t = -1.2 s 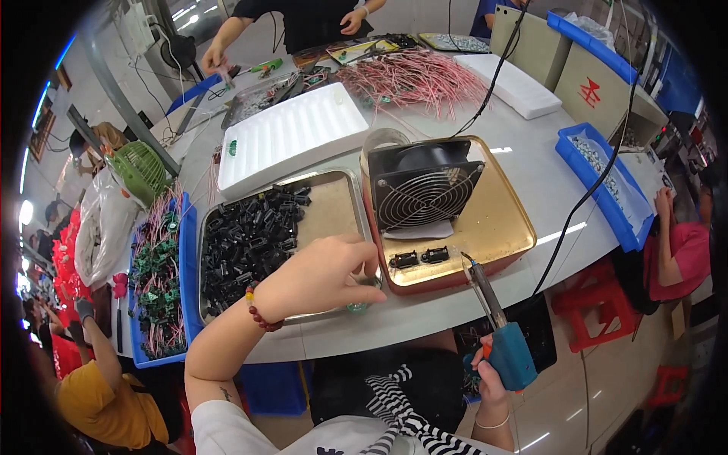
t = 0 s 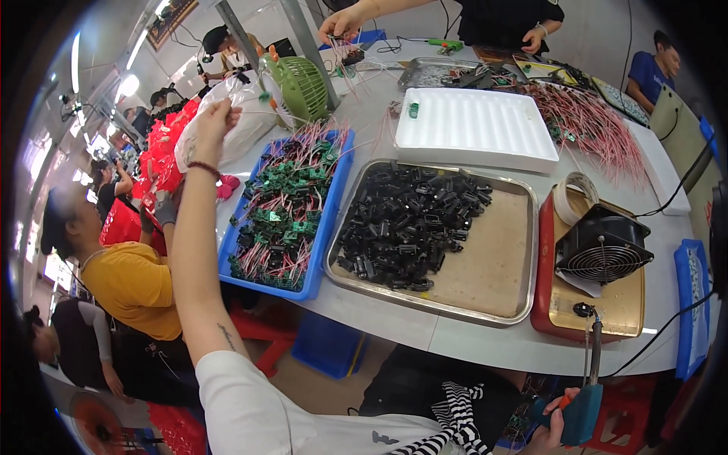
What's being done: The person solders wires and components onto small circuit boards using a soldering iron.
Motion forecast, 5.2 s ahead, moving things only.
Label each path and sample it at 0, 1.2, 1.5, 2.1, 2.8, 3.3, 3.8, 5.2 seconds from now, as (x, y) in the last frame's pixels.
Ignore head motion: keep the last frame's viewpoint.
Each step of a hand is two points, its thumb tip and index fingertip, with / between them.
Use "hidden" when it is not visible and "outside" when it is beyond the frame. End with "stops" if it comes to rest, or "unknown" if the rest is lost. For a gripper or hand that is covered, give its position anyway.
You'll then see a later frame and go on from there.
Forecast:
teal soldering iron: (588, 398) (590, 402) (593, 396) (592, 399) (602, 413) (601, 415) (635, 413) (654, 328)
blue tray of wired circuit boards: (288, 210) (288, 210) (288, 210) (288, 210) (288, 210) (288, 210) (288, 210) (268, 254)
small bunch of wired green circuit boards: hidden (349, 48) (358, 50) (278, 111) hidden hidden hidden hidden
left hand: (234, 101)/(238, 108) (360, 42)/(355, 46) (368, 48)/(375, 53) (291, 100)/(299, 97) (282, 138)/(256, 144) (301, 152)/(302, 133) (224, 155)/(230, 138) (215, 296)/(225, 281)
right hand: (558, 410)/(577, 388) (567, 398)/(594, 381) (561, 404)/(589, 386) (560, 410)/(581, 389) (571, 420)/(593, 399) (572, 422)/(593, 402) (615, 411)/(626, 406) (536, 403)/(538, 377)

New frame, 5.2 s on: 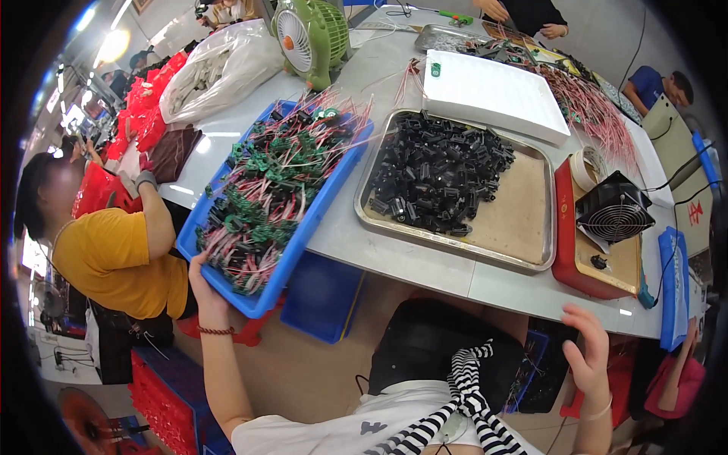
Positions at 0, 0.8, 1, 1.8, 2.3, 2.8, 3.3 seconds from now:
blue tray of wired circuit boards: (276, 199) (267, 186) stops
left hand: (207, 252)/(218, 235) (250, 105)/(252, 99) (289, 96)/(292, 101) (316, 130)/(317, 129) (314, 140)/(310, 136) (287, 101)/(290, 94) (304, 120)/(309, 113)
right hand: (568, 346)/(567, 321) (363, 151)/(358, 155) (356, 134)/(357, 147) (337, 140)/(339, 139) (340, 147)/(328, 132) (339, 152)/(337, 147) (335, 143)/(331, 139)

